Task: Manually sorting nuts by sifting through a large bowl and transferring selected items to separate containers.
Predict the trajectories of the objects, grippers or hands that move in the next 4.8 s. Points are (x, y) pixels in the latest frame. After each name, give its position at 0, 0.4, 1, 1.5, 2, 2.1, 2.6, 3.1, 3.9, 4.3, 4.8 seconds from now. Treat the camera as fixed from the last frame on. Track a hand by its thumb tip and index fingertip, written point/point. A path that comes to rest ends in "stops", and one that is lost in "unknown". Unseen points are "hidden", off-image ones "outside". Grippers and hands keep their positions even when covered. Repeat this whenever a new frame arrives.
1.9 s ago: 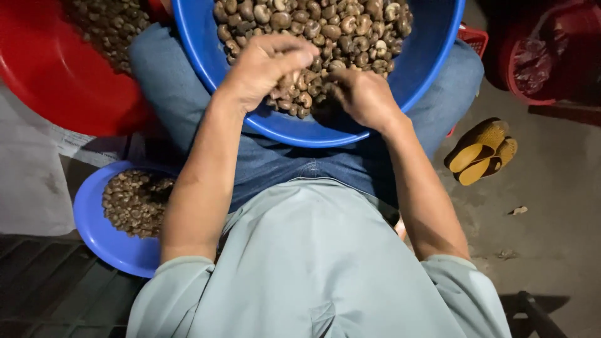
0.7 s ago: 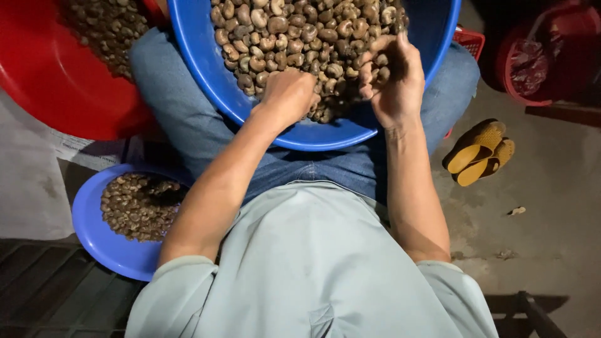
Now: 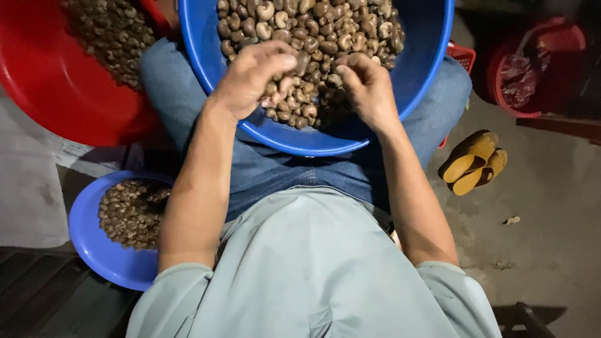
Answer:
handful of cashew nuts: (338, 80) (345, 70) (358, 52) (360, 50) (360, 55) (360, 56) (360, 61) (312, 79) (503, 108) (448, 127) hidden
left hand: (291, 64)/(299, 64) (278, 39)/(280, 44) (291, 76)/(296, 64) (296, 74)/(303, 61) (299, 78)/(299, 66) (298, 80)/(299, 66) (301, 70)/(303, 62) (317, 47)/(318, 47) (316, 114)/(314, 102) (311, 116)/(308, 107) (311, 114)/(306, 106)
right hand: (340, 70)/(337, 66) (321, 66)/(326, 51) (374, 22)/(347, 21) (368, 15)/(361, 24) (335, 52)/(349, 38) (331, 53)/(346, 36) (364, 33)/(354, 52) (330, 46)/(312, 60) (546, 95)/(524, 88) (477, 125)/(461, 120) (494, 111)/(509, 73)

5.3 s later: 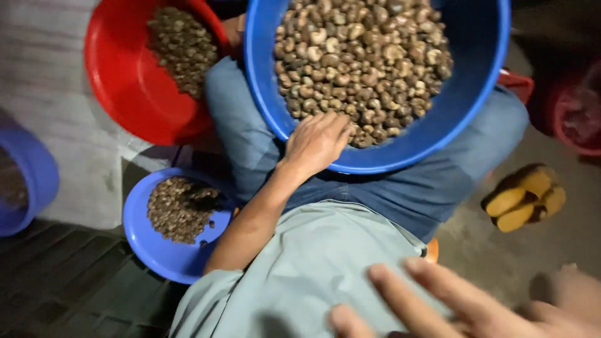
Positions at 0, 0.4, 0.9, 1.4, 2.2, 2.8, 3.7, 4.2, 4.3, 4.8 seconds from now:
handful of cashew nuts: hidden hidden hidden hidden hidden hidden (475, 64) (468, 62) (466, 64) (454, 62)
left hand: (348, 130)/(343, 125) (357, 138)/(354, 130) (343, 138)/(339, 129) (344, 135)/(338, 128) (340, 130)/(347, 123) (361, 112)/(370, 109) (369, 93)/(379, 96) (374, 97)/(378, 99) (373, 94)/(379, 94) (371, 100)/(383, 93)
right hand: (378, 313)/(340, 305) (411, 287)/(307, 315) (316, 264)/(242, 290) (404, 118)/(397, 99) (392, 122)/(395, 104) (400, 95)/(405, 85) (463, 73)/(479, 67) (458, 71)/(472, 67) (457, 73)/(472, 68) (446, 71)/(459, 67)

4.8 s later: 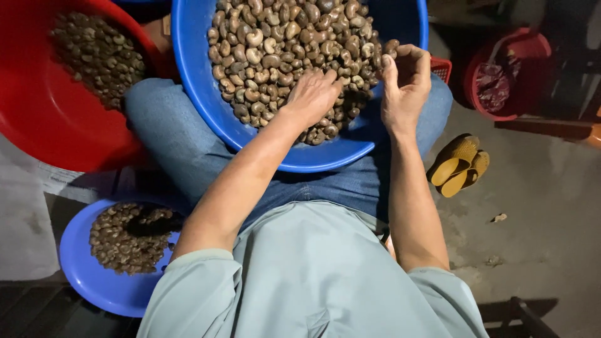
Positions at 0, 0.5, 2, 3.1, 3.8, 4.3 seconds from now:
handful of cashew nuts: (392, 50) (386, 55) (372, 74) hidden hidden hidden
left hand: (323, 93)/(333, 86) (324, 80)/(333, 81) (303, 111)/(305, 107) (275, 107)/(286, 104) (276, 64)/(289, 80) (275, 85)/(264, 76)
right hand: (386, 59)/(397, 54) (380, 63)/(390, 58) (387, 50)/(372, 55) (335, 102)/(334, 92) (308, 107)/(309, 83) (323, 90)/(325, 79)

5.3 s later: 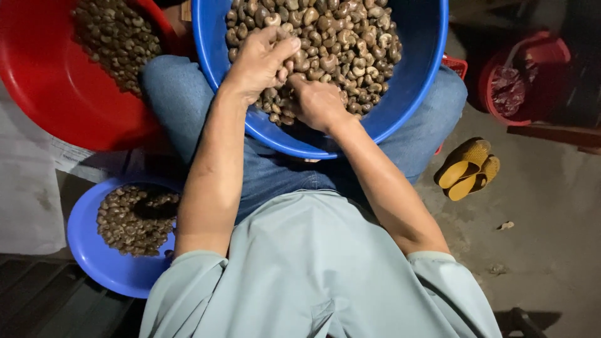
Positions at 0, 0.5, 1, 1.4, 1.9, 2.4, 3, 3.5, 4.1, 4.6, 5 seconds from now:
handful of cashew nuts: hidden hidden hidden hidden (353, 79) hidden hidden (365, 81) (349, 92) (323, 82) (328, 82)
left hand: (296, 45)/(298, 43) (279, 28)/(290, 30) (282, 28)/(285, 23) (282, 66)/(290, 50) (299, 53)/(296, 52) (293, 31)/(298, 43) (296, 83)/(296, 73) (310, 106)/(316, 94) (313, 108)/(324, 92) (340, 75)/(338, 50) (354, 85)/(362, 58)
right hand: (289, 105)/(297, 85) (298, 95)/(301, 97) (285, 77)/(293, 81) (294, 98)/(290, 87) (358, 47)/(341, 59) (300, 106)/(301, 100) (317, 94)/(317, 92) (369, 47)/(361, 64) (345, 69)/(345, 78) (345, 53)/(317, 71) (338, 53)/(321, 57)

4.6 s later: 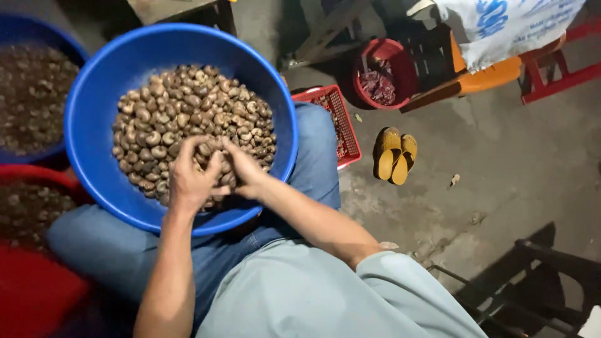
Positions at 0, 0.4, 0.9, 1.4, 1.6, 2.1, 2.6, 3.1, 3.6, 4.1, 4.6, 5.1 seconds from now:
handful of cashew nuts: (216, 164) (216, 163) (306, 130) (353, 131) hidden hidden hidden hidden hidden hidden hidden hidden
handful of cashew nuts: hidden hidden hidden hidden hidden hidden hidden hidden (226, 152) (229, 161) (232, 169) (237, 158)
left hand: (220, 155)/(208, 139) (226, 160)/(221, 140) (183, 163)/(181, 153) (200, 191)/(203, 184) (196, 193)/(200, 200) (206, 203)/(209, 194) (185, 169)/(187, 169) (211, 192)/(216, 191) (209, 194)/(213, 193) (173, 167)/(178, 156) (175, 163)/(179, 169) (167, 201)/(177, 205)
right hand: (224, 133)/(211, 156) (218, 136)/(208, 145) (316, 105)/(302, 107) (362, 120)/(353, 119) (357, 119)/(353, 122) (320, 100)/(320, 89) (227, 160)/(224, 150) (223, 153)/(224, 144) (212, 131)/(219, 144) (214, 205)/(207, 201) (226, 164)/(216, 164) (229, 140)/(221, 147)

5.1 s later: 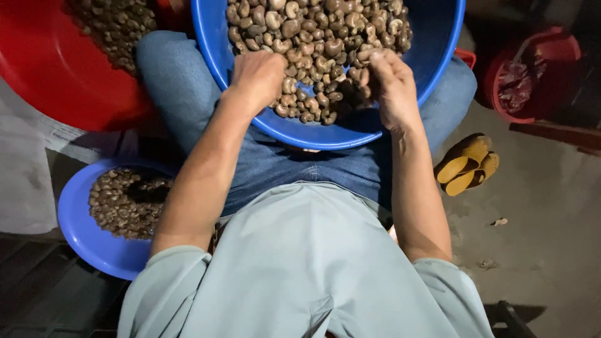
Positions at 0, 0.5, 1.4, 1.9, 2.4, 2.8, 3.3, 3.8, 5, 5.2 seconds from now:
handful of cashew nuts: (368, 80) (360, 86) (369, 75) (374, 68) (371, 72) hidden hidden hidden hidden hidden
left hand: (260, 78)/(268, 89) (270, 69)/(275, 88) (270, 39)/(266, 18) (266, 91)/(288, 72) (286, 108)/(275, 101) (294, 87)/(284, 93) (301, 32)/(305, 43) (301, 76)/(298, 64) (298, 68)/(286, 75) (287, 84)/(299, 75)
right hand: (375, 54)/(361, 56) (358, 67)/(350, 68) (275, 91)/(279, 84) (391, 37)/(362, 46) (371, 49)/(365, 44) (319, 76)/(321, 67) (311, 83)/(314, 69) (330, 68)/(322, 70) (311, 88)/(308, 80) (315, 92)/(323, 83)

